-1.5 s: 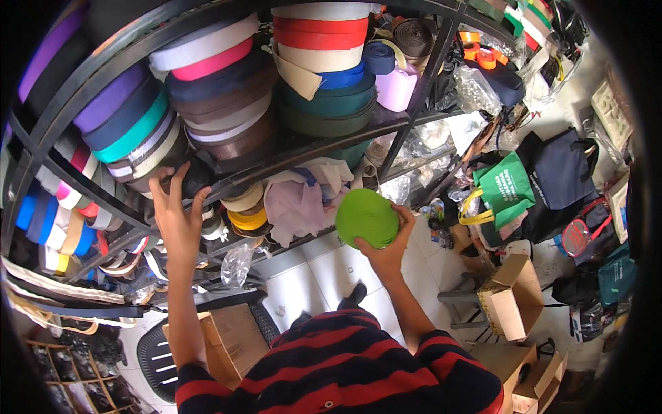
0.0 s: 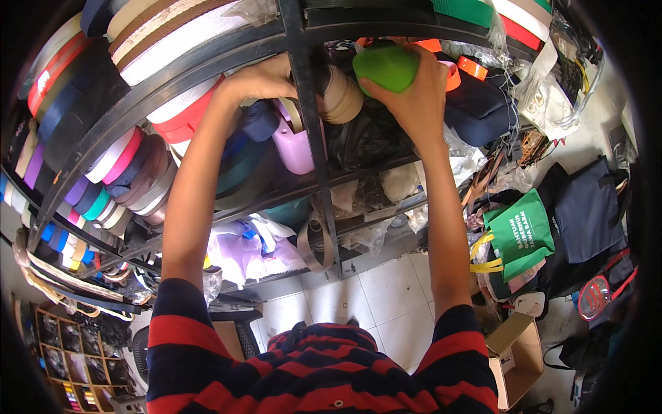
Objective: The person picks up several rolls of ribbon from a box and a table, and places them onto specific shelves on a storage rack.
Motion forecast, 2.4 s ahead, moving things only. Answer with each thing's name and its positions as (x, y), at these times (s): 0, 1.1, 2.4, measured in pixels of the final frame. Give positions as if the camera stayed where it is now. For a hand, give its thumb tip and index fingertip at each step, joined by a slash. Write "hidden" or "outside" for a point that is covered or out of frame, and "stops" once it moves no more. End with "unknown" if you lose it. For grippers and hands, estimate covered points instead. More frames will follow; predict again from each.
left hand: (312, 101)/(319, 74) (317, 280)/(323, 245) outside
right hand: (367, 83)/(409, 47) (390, 287)/(410, 270) outside

